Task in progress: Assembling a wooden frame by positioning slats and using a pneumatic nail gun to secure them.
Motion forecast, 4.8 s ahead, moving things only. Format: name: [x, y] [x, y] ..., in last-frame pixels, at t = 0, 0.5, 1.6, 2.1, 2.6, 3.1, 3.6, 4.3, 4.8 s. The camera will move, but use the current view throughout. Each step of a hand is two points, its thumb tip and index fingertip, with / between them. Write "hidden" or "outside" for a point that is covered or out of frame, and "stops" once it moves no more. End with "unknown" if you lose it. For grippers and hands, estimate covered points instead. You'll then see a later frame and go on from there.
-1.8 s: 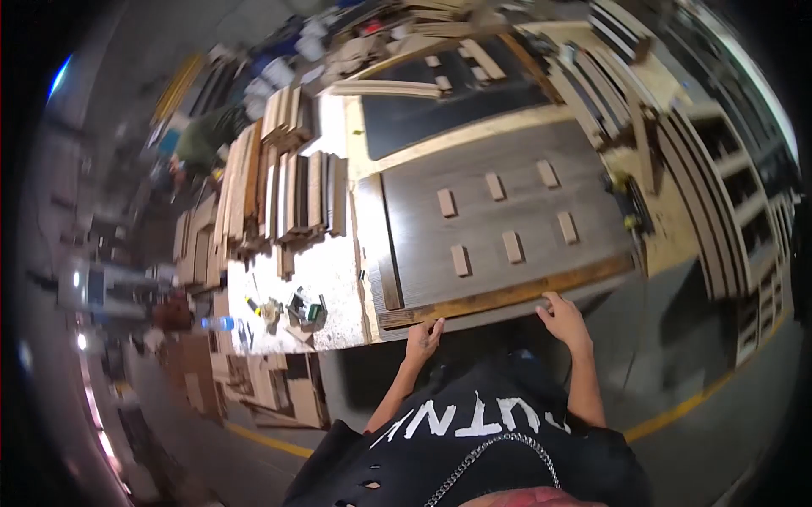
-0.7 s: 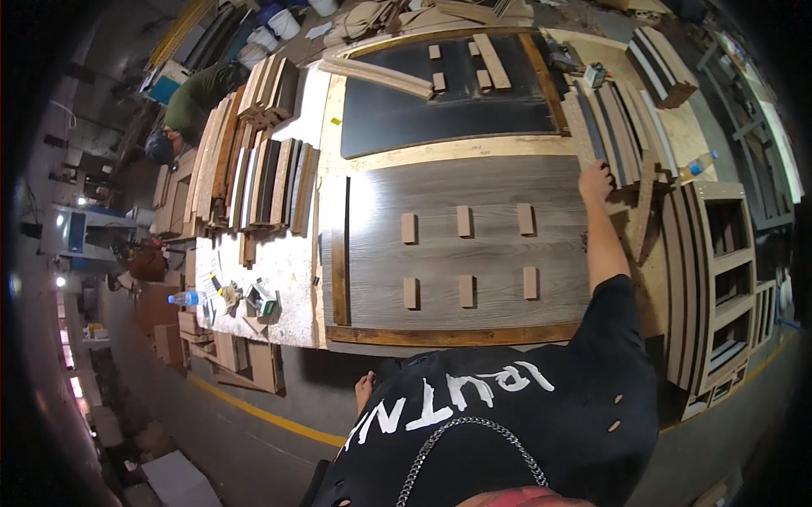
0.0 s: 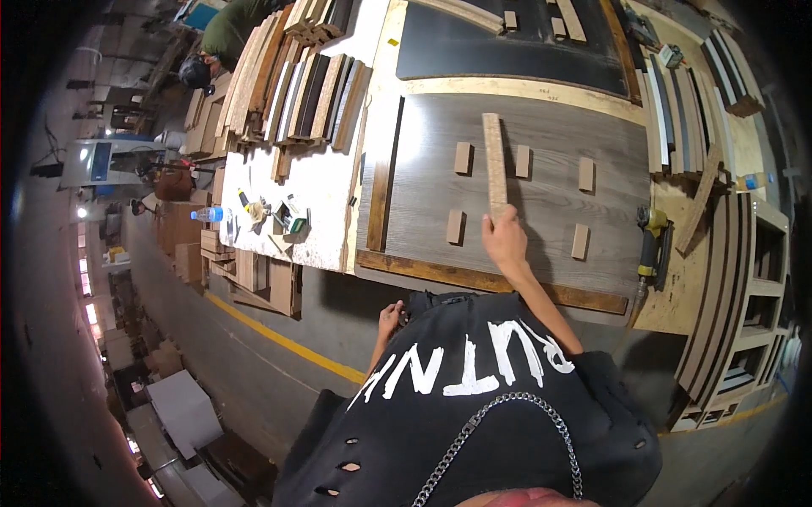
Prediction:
short particleboard slat: [495, 165] [471, 179] stops
short white-sided particleboard slat: hidden hidden [658, 109] [640, 138] [537, 186] [533, 189] stops
short particleboard slat: hidden hidden hidden hidden hidden hidden hidden [334, 100] [383, 186]
left hand: [399, 301]/[402, 309] [405, 297]/[408, 303] [399, 317]/[398, 322] [400, 303]/[403, 310] [397, 296]/[403, 302] [410, 327]/[415, 332] [379, 302]/[386, 315] [341, 126]/[327, 122] [352, 238]/[372, 225]
right hand: [484, 216]/[502, 215] [461, 203]/[482, 191] [651, 138]/[664, 142] [614, 164]/[619, 177] [523, 213]/[544, 212] [524, 205]/[544, 196] [541, 216]/[560, 206] [472, 296]/[485, 293] [365, 205]/[394, 194]

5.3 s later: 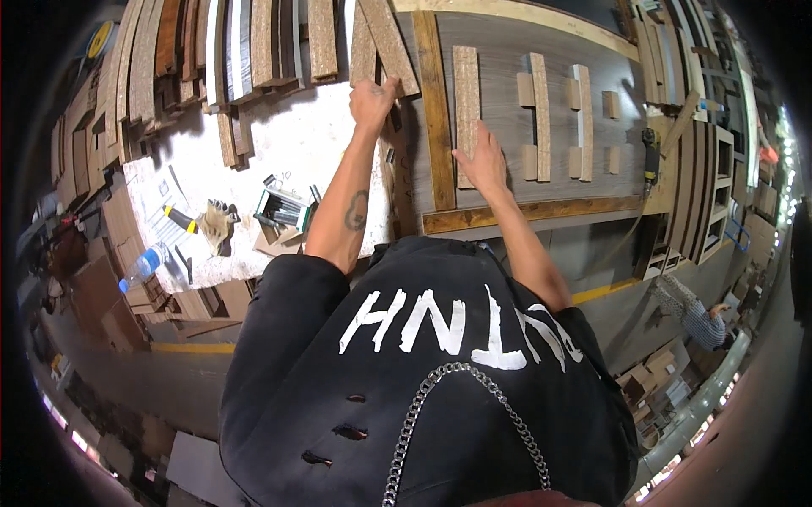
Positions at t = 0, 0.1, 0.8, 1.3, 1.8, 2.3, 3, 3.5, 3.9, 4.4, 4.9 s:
short particleboard slat: [388, 35] [391, 37] [467, 101] [632, 141] [618, 124] [616, 124] [627, 134] stops
long brown-faced wooden slat: hidden hidden hidden hidden hidden hidden hidden [151, 25] [115, 88] [594, 168] [607, 150]
long brown-faced wooden slat: hidden hidden hidden hidden hidden hidden hidden [138, 24] [103, 81] [509, 121] [438, 197]
left hand: [399, 80]/[382, 101] [403, 83]/[388, 105] [469, 169]/[449, 161] [450, 170]/[432, 165] [472, 225]/[454, 225] [461, 234]/[446, 235] [188, 115]/[163, 129] [143, 94]/[129, 108] [95, 156]/[115, 140] [504, 246]/[468, 204] [496, 298]/[471, 274]
right hand: [458, 151]/[481, 121] [456, 155]/[478, 122] [486, 160]/[492, 141] [611, 155]/[624, 152] [603, 136]/[613, 138] [602, 139]/[612, 141] [560, 191]/[574, 187] [529, 224]/[543, 219] [522, 232]/[533, 226] [578, 183]/[550, 160] [629, 201]/[631, 179]

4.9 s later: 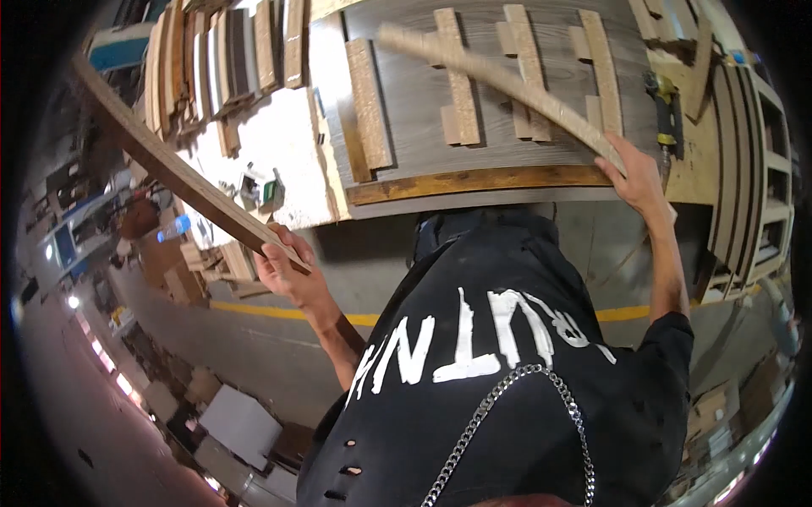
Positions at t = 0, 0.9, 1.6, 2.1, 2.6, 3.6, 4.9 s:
long brown-faced wooden slat: [507, 84] [500, 160] stops
long brown-faced wooden slat: [178, 174] [186, 243] [205, 219] [201, 202] [271, 82] [506, 72] [474, 9]
left hand: [268, 243]/[280, 225] [289, 288]/[295, 273] [296, 276]/[301, 261] [300, 267]/[302, 257] [344, 225]/[340, 213] [413, 157]/[391, 136] [386, 188]/[377, 180]
right hand: [600, 162]/[607, 133] [551, 168]/[548, 146] [552, 162]/[548, 145] [546, 159]/[545, 153] [522, 179]/[524, 158] [538, 71]/[514, 54] [467, 12]/[460, 7]

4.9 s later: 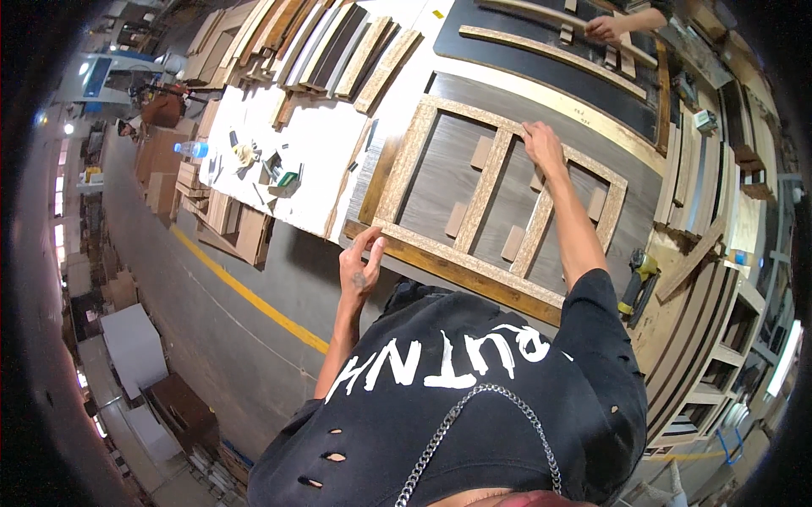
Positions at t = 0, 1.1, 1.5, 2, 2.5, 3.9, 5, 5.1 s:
short particleboard slat: [606, 228] [606, 228] [606, 228] [606, 228] [606, 228] [596, 245] [604, 242] [605, 243]
left hand: [381, 241]/[377, 230] [369, 248]/[369, 240] [375, 196]/[376, 192] [366, 180]/[368, 178] [357, 188]/[361, 185] [405, 227]/[404, 223] [508, 256]/[500, 247] [518, 255]/[511, 244]
right hand: [525, 132]/[522, 124] [517, 137]/[531, 120] [500, 186]/[521, 173] [484, 197]/[513, 195] [483, 201]/[509, 203] [590, 225]/[606, 234] [567, 282]/[585, 282] [565, 294]/[584, 291]

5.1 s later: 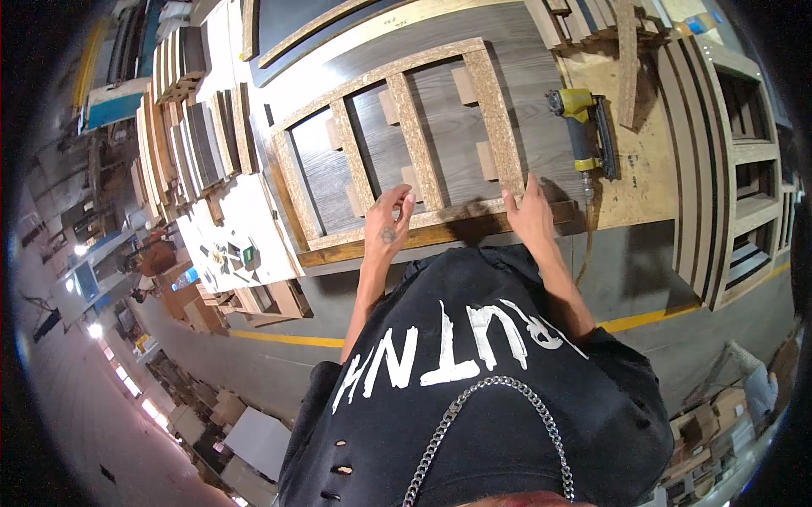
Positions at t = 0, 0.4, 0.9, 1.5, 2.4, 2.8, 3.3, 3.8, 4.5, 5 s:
yellow and black pneumatic nail gun: [584, 127] [584, 127] [584, 127] [589, 126] [540, 257] [413, 338] [337, 346] [317, 339] [314, 359] [297, 363]
left hand: [412, 197]/[406, 190] [423, 195]/[416, 187] [480, 165]/[480, 140] [453, 180]/[440, 148] [469, 258]/[440, 184] [361, 330]/[326, 298] [320, 324]/[298, 290] [315, 315]/[284, 276] [307, 325]/[252, 302] [292, 358]/[255, 310]
right hand: [508, 192]/[533, 174] [529, 205]/[539, 178] [535, 212]/[532, 182] [560, 124]/[591, 107] [598, 343]/[521, 258] [496, 406]/[419, 301] [386, 434]/[336, 318] [352, 421]/[318, 315] [384, 437]/[320, 334] [393, 437]/[313, 345]

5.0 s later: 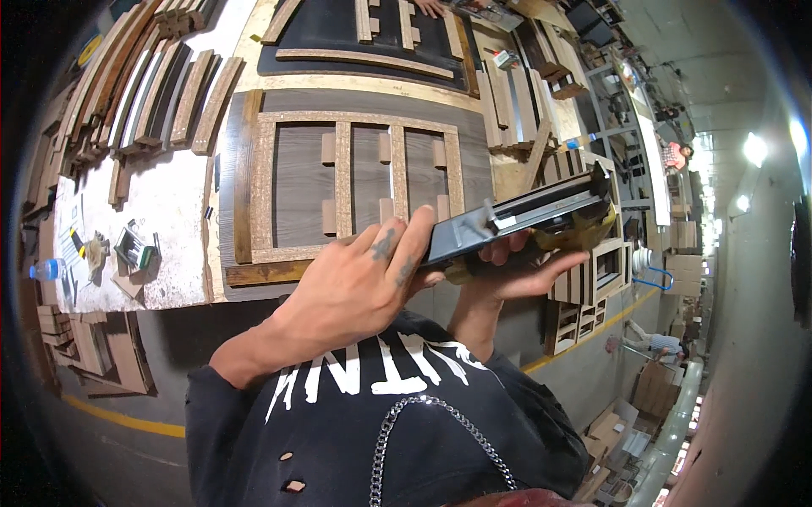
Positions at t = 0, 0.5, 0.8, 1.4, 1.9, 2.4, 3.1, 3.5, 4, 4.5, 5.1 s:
yellow and black pneumatic nail gun: [533, 221] [529, 241] [514, 239] [542, 244] [541, 240] [520, 257] [516, 244] [512, 243] [512, 245] [526, 245] [514, 246]
strip of metal staples: hidden hidden hidden hidden [118, 256] [170, 247] [572, 220] [560, 224] [511, 248] [518, 244] hidden
left hand: [433, 280]/[420, 205] [413, 304]/[423, 234] [417, 313]/[412, 249] [174, 228]/[174, 231] [125, 253]/[123, 260] [104, 228]/[105, 229] [564, 248]/[556, 214] [559, 253]/[549, 215] [468, 135]/[467, 154] [256, 197]/[343, 190] [348, 134]/[430, 141]
right hand: [588, 260]/[533, 213] [578, 256]/[550, 217] [565, 245]/[559, 218] [601, 254]/[589, 237] [601, 258]/[596, 241] [584, 261]/[578, 252] [575, 263]/[552, 223] [570, 258]/[539, 222] [571, 263]/[541, 235] [581, 268]/[554, 232] [551, 291]/[525, 237]

